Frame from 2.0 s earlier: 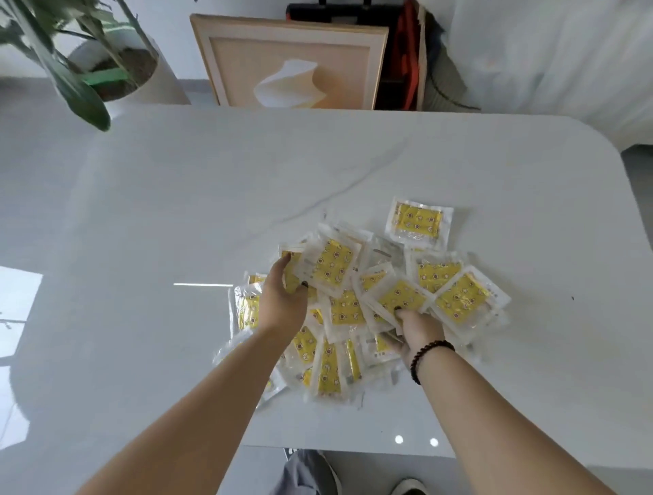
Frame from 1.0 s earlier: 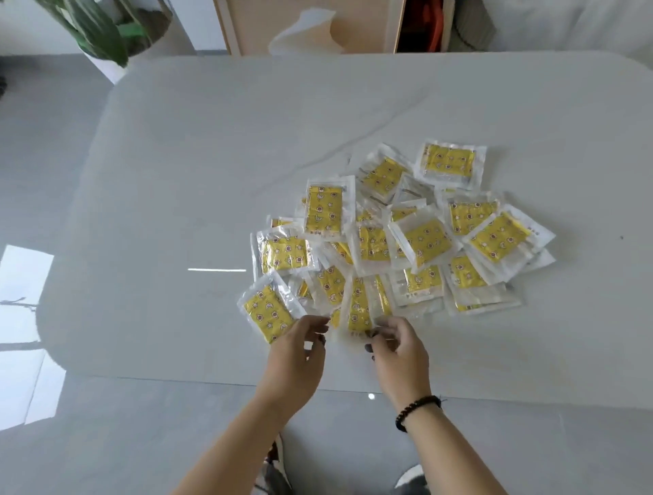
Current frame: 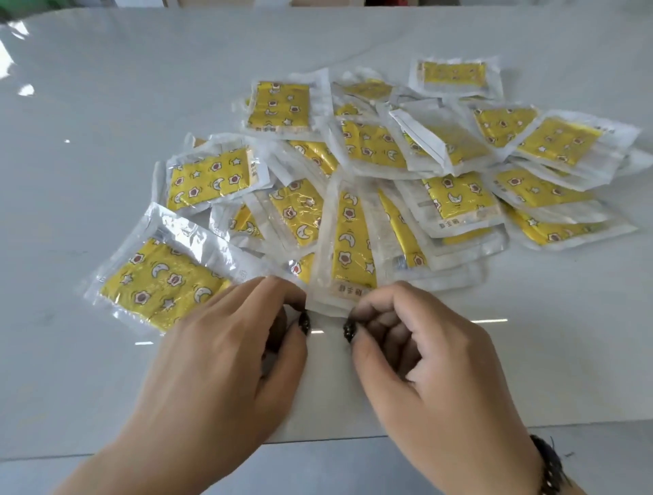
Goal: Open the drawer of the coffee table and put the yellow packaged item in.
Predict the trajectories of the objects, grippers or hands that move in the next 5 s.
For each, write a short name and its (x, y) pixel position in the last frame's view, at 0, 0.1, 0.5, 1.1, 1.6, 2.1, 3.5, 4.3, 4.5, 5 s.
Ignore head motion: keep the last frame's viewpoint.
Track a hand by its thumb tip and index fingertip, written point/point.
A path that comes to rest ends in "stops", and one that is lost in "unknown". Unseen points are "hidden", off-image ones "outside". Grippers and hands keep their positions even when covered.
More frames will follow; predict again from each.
white table drawer: hidden hidden (378, 416) (378, 416) (380, 394) (399, 480) (322, 426) stops
bunch of yellow packets: (350, 240) (350, 240) (350, 240) (350, 240) (350, 240) (350, 240) (350, 240) (351, 219) (353, 222) (301, 263)
bunch of yellow packets: (166, 278) (166, 278) (166, 278) (166, 278) (166, 278) (166, 278) (166, 278) (197, 228) (221, 251) (203, 247)
left hand: (298, 329)/(307, 316) (305, 331)/(311, 321) (285, 329)/(296, 312) outside/(285, 413) outside outside/(166, 473) outside (226, 256)/(140, 180) (225, 275)/(163, 207) (181, 252)/(188, 238)
right hand: (356, 334)/(351, 329) (354, 332)/(350, 325) (371, 318)/(363, 315) outside outside/(361, 470) outside/(330, 484) outside (335, 209)/(432, 195) (338, 225)/(388, 176) (280, 292)/(268, 256)

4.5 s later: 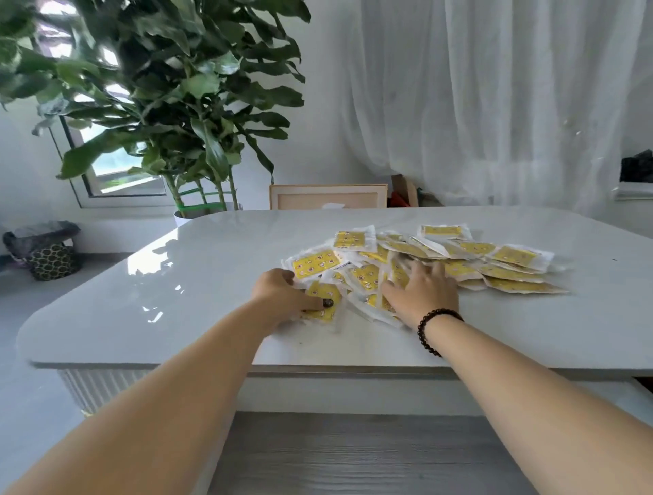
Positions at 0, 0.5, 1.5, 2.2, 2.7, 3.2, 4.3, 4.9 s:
bunch of yellow packets: (393, 284) (371, 287) (385, 294) (371, 291) (374, 291) (370, 290) (374, 307) (486, 415)
bunch of yellow packets: (320, 301) (318, 288) (306, 276) (296, 277) (294, 276) (296, 276) (328, 337) (336, 367)
left hand: (329, 301)/(295, 277) (314, 283)/(316, 280) (293, 274)/(287, 274) (299, 281)/(299, 263) (292, 281)/(303, 264) (294, 283)/(304, 265) (295, 275)/(355, 331) (295, 346)/(320, 348)
right hand: (386, 279)/(409, 262) (362, 297)/(356, 283) (378, 286)/(397, 276) (357, 300)/(353, 274) (354, 294)/(372, 280) (360, 306)/(358, 270) (351, 293)/(349, 292) (495, 367)/(443, 263)

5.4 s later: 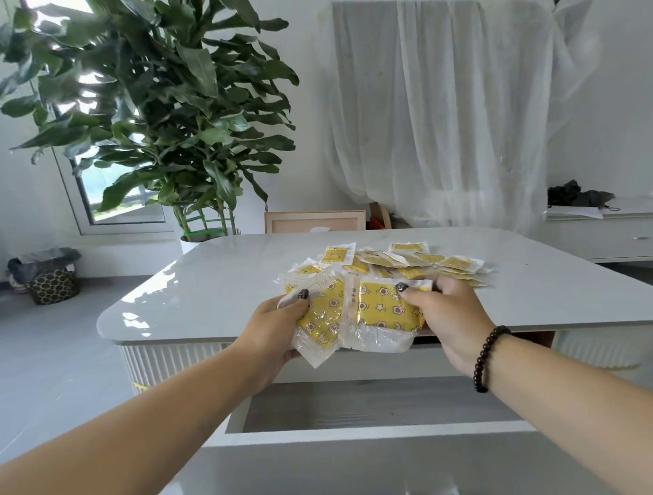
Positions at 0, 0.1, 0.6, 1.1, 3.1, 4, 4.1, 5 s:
bunch of yellow packets: (384, 310) (382, 296) (343, 336) (366, 318) (268, 405) (262, 432) (261, 433) (262, 414)
bunch of yellow packets: (318, 314) (321, 318) (311, 317) (324, 313) (228, 334) (231, 337) stops
left hand: (308, 301)/(323, 302) (301, 301)/(316, 302) (307, 303)/(327, 314) (344, 333)/(356, 331) (229, 340)/(224, 327) (234, 342)/(228, 326) stops
right hand: (399, 294)/(399, 290) (408, 295)/(419, 294) (339, 350)/(368, 327) (367, 328)/(376, 312) (274, 413)/(272, 409) (274, 423)/(299, 407) (262, 439)/(292, 422) (256, 429)/(282, 414)

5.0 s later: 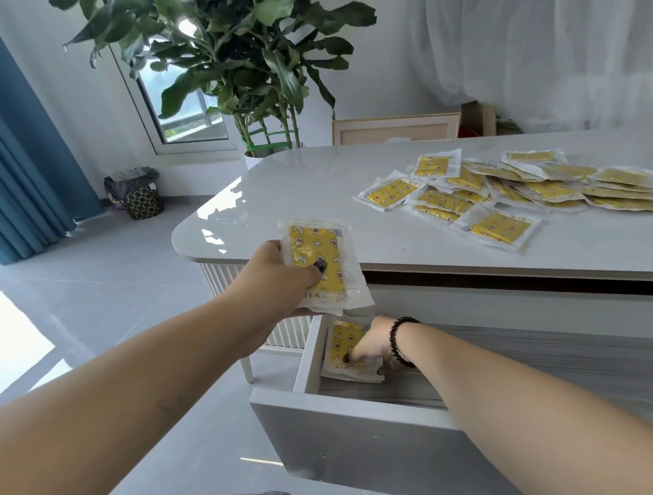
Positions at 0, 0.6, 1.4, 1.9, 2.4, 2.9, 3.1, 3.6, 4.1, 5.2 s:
bunch of yellow packets: (321, 265) (352, 270) (350, 281) (347, 260) (332, 265) (337, 254) (343, 262) (355, 294) (337, 304) (352, 300)
left hand: (324, 270)/(316, 251) (339, 268)/(341, 256) (340, 279)/(345, 291) (335, 261)/(342, 272) (316, 264)/(326, 273) (309, 254)/(330, 262) (329, 266)/(337, 274) (345, 278)/(347, 248) (351, 272)/(321, 253) (321, 291)/(329, 278)
right hand: (343, 363)/(367, 348) (395, 224)/(352, 246) (368, 267)/(350, 263) (373, 253)/(354, 245) (368, 265)/(380, 264) (387, 236)/(384, 237) (389, 236)/(367, 239) (370, 259)/(375, 244) (345, 299)/(346, 275) (348, 291)/(337, 287)

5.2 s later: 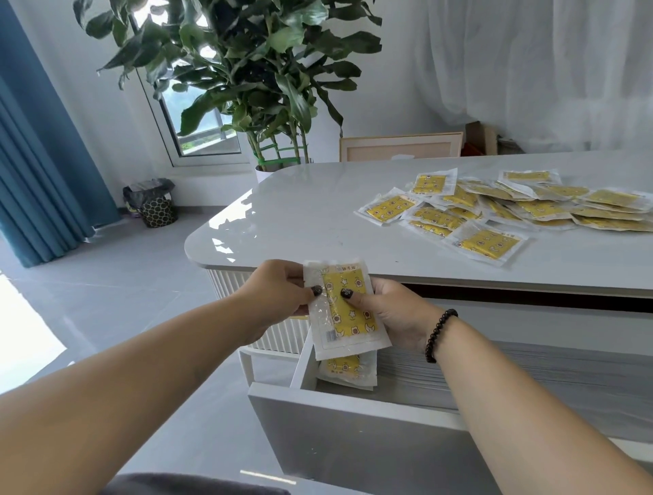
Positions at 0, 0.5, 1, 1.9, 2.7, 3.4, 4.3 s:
bunch of yellow packets: (346, 307) (363, 333) (378, 354) (375, 346) stops
bunch of yellow packets: (488, 243) (488, 243) (488, 243) (488, 243) (483, 237) (517, 218) (492, 215)
left hand: (317, 297)/(324, 285) (317, 286)/(324, 266) (321, 287)/(333, 272) (331, 286)/(345, 272) (438, 225)/(421, 210) (436, 202)/(437, 197) (436, 206)/(429, 186)

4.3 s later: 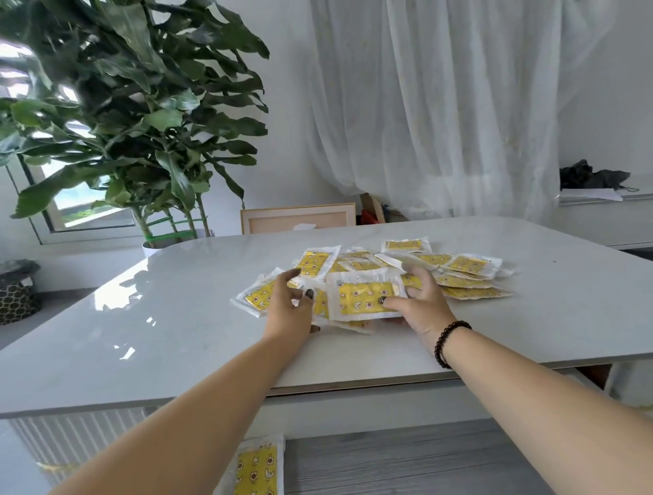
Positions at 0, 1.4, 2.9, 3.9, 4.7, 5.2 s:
bunch of yellow packets: (365, 296) (373, 296) (380, 295) (403, 297) (394, 345) (386, 390)
bunch of yellow packets: (326, 318) (322, 305) (273, 309) (340, 308) (252, 378) (293, 472)
left hand: (310, 291)/(302, 269) (334, 313)/(303, 280) (298, 314)/(255, 305) (342, 318)/(331, 322) (242, 431)/(264, 365) outside/(322, 487)
right hand: (376, 302)/(393, 272) (378, 297)/(397, 273) (381, 294)/(399, 275) (400, 291)/(420, 282) (405, 345)/(398, 309) (386, 379)/(378, 342)

